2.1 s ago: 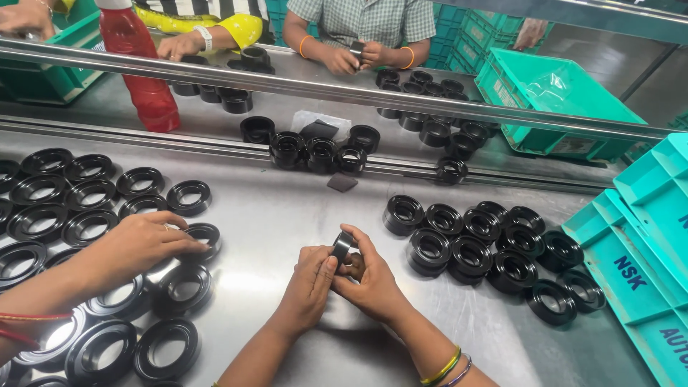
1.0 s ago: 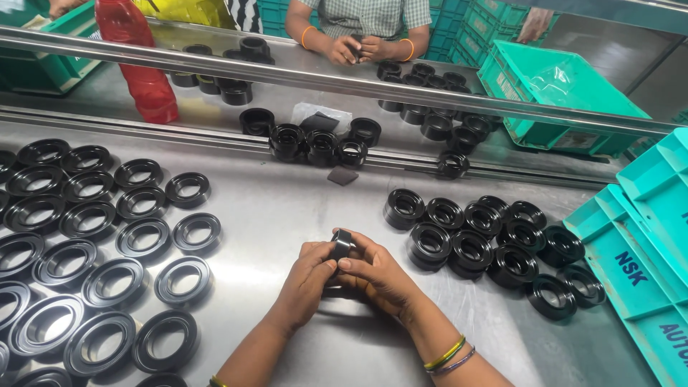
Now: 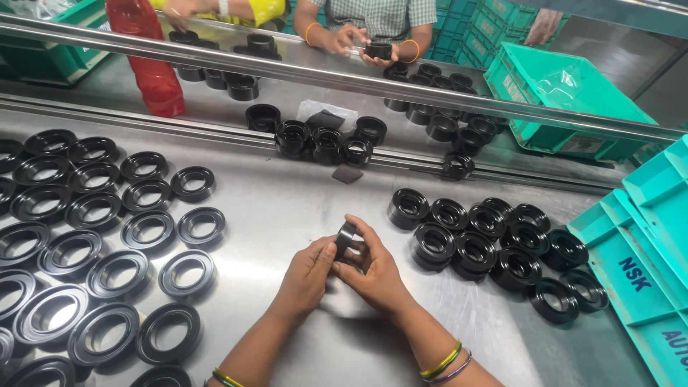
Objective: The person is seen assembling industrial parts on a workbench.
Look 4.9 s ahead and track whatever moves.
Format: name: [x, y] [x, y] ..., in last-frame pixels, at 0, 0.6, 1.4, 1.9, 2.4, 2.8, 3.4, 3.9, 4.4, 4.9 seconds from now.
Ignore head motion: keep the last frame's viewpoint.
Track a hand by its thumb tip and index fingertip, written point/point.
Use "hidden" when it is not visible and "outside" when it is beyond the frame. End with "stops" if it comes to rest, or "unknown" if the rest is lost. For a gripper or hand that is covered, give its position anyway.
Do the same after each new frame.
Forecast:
black metal bearing ring: [345, 241] [332, 238] [370, 260] [591, 305] [603, 284] [588, 291] stops
black metal bearing ring: [201, 227] [201, 227] [201, 227] [233, 238] [263, 248] [290, 258] [353, 242] [348, 252] [358, 249] [351, 254]
left hand: [332, 243]/[351, 239] [301, 227]/[328, 232] [350, 233]/[361, 245] [284, 237]/[248, 223] unknown
right hand: [334, 266]/[345, 218] [362, 237]/[343, 240] [370, 272]/[369, 263] [573, 313]/[586, 299] [593, 285]/[601, 271] [351, 257]/[343, 246] [353, 261]/[342, 238] [342, 278]/[348, 231] [346, 270]/[349, 231] [344, 272]/[343, 238]

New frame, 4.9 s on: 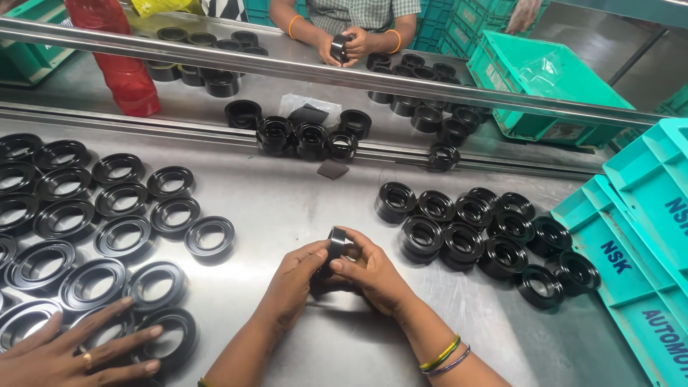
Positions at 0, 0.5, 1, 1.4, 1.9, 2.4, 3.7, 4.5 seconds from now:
left hand: [323, 251]/[345, 246] [326, 251]/[342, 248] [322, 248]/[341, 257] [329, 256]/[345, 258] [329, 251]/[342, 253] [324, 245]/[342, 245] [325, 237]/[344, 241] [325, 239]/[346, 235]
right hand: [335, 264]/[333, 230] [331, 266]/[333, 230] [332, 275]/[330, 228] [334, 275]/[330, 226] [333, 275]/[335, 223] [329, 269]/[332, 219] [330, 270]/[335, 217] [333, 261]/[341, 217]

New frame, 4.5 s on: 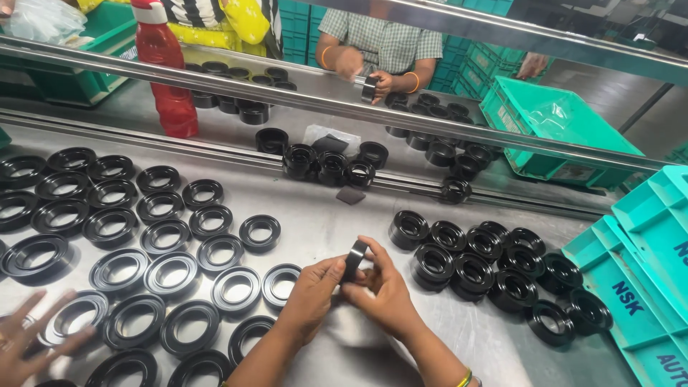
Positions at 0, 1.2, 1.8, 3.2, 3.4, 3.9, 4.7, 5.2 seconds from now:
black metal bearing ring: [355, 259] [346, 284] [565, 311] [556, 301] stops
black metal bearing ring: [284, 287] [284, 287] [306, 282] [362, 270] [357, 267] [361, 259] [365, 265] [366, 264]
left hand: [343, 263]/[362, 262] [326, 256]/[340, 270] [360, 295]/[351, 268] [351, 271]/[368, 276] [351, 275]/[365, 271] [349, 276]/[362, 266] [349, 272]/[363, 265] [351, 269]/[364, 264]
right hand: [349, 286]/[358, 243] [369, 272]/[356, 276] [548, 335]/[559, 318] [357, 296]/[364, 254] [353, 295]/[363, 249] [357, 284]/[361, 248] [349, 291]/[362, 251] [361, 272]/[364, 252]

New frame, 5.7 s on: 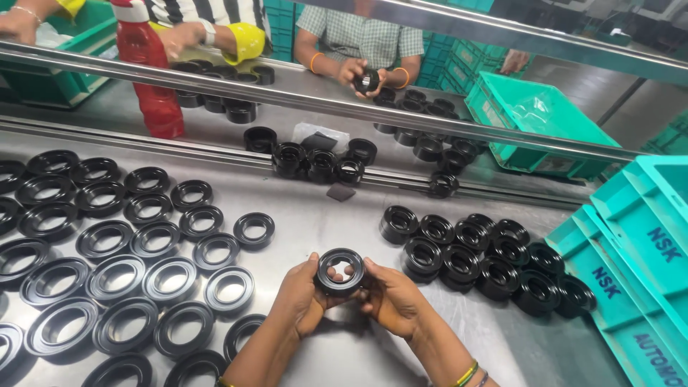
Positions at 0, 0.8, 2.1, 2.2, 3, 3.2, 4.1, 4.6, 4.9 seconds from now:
black metal bearing ring: [341, 272] [601, 321] [595, 340] stops
black metal bearing ring: [254, 229] [289, 261] [347, 265] [353, 263] [350, 259] [350, 263] [350, 272] [328, 266] [326, 266]
left hand: [315, 253]/[334, 263] [299, 272]/[281, 264] [344, 287]/[352, 255] [343, 289]/[354, 256] [344, 289]/[353, 253] [346, 290]/[354, 255] [327, 248]/[343, 271] [302, 246]/[315, 264] [301, 245]/[315, 264]
right hand: [370, 261]/[359, 270] [556, 330]/[565, 317] [356, 261]/[348, 243] [365, 251]/[349, 248] [361, 254]/[348, 242] [363, 255]/[350, 246] [359, 251]/[352, 266] [347, 282]/[336, 259] [353, 278]/[338, 259]

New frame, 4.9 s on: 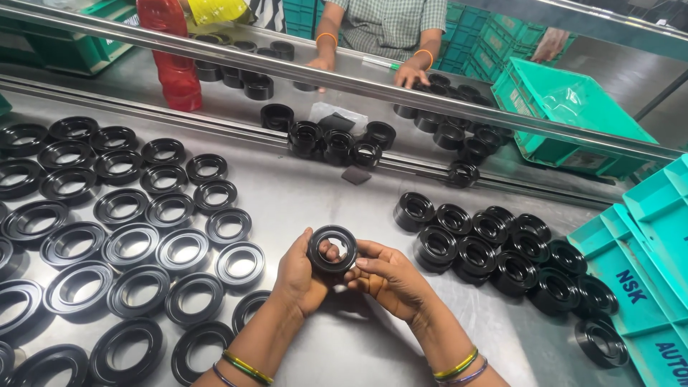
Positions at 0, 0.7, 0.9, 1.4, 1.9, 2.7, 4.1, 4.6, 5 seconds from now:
black metal bearing ring: [332, 249] [341, 255] [339, 256] [323, 249] [320, 249] [353, 256] [352, 269] [351, 270] [362, 266]
left hand: [307, 228]/[320, 248] [318, 229]/[331, 251] [317, 229]/[329, 250] [294, 223]/[330, 225] [272, 220]/[331, 220] [333, 238]/[339, 242] [343, 248]/[339, 263] [341, 250]/[339, 263] [345, 247]/[348, 256]
right hand: [358, 264]/[343, 245] [353, 274]/[342, 252] [354, 274]/[342, 252] [338, 280]/[341, 261] [368, 248]/[368, 241] [375, 242]/[361, 244] [372, 246]/[356, 252] [370, 247]/[353, 252] [381, 247]/[363, 253]

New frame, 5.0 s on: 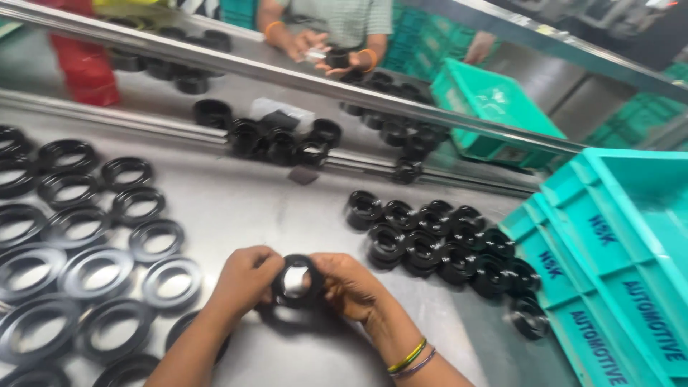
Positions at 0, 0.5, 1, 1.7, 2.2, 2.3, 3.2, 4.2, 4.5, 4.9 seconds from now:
black metal bearing ring: [297, 279] [411, 160] [406, 165] stops
black metal bearing ring: [172, 284] [172, 284] [172, 284] [232, 258] [277, 240] [285, 244] [309, 259] [298, 263] [299, 263] [303, 268]
left hand: [280, 259]/[285, 268] [273, 238]/[279, 232] [270, 241]/[276, 240] [238, 278]/[222, 267] [283, 265]/[283, 244] [285, 273]/[294, 250] [296, 292]/[309, 262] [292, 291]/[308, 261] [290, 295]/[310, 266] [289, 290]/[301, 265]
right hand: [317, 257]/[300, 263] [404, 164]/[410, 152] [406, 178]/[412, 166] [370, 185]/[371, 173] [316, 243]/[290, 261] [320, 240]/[285, 263] [306, 256]/[303, 235] [308, 256]/[296, 239] [307, 260]/[298, 239] [316, 249]/[298, 250]

